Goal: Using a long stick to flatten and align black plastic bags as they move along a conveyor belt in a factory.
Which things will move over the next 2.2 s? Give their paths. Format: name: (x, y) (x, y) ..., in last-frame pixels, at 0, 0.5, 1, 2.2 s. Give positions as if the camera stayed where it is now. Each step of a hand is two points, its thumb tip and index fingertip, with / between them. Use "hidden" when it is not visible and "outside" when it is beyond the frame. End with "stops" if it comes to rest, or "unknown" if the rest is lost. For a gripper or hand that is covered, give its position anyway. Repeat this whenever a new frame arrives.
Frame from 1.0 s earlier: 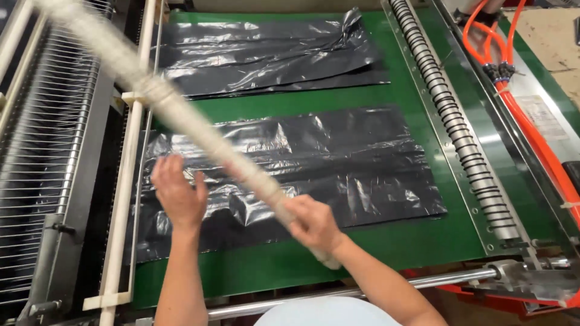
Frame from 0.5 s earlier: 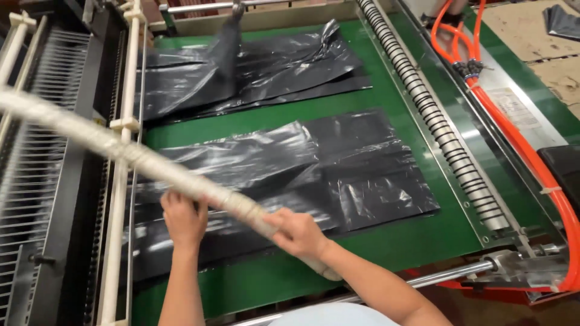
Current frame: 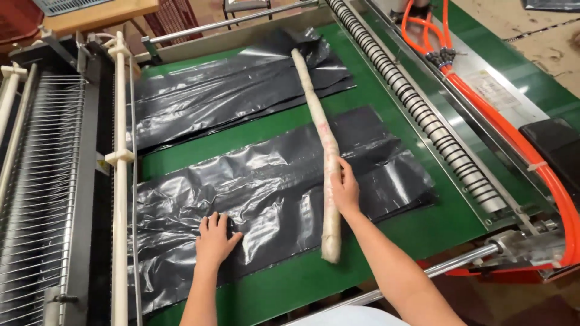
long white wrapped stick: (330, 151) (321, 150) (171, 193) (282, 146)
left hand: (240, 235)/(226, 217) (224, 220)/(210, 201) (181, 216)/(161, 209) (207, 218)/(192, 203)
right hand: (335, 174)/(340, 159) (328, 178)/(332, 162) (281, 243)/(268, 228) (311, 193)/(308, 172)

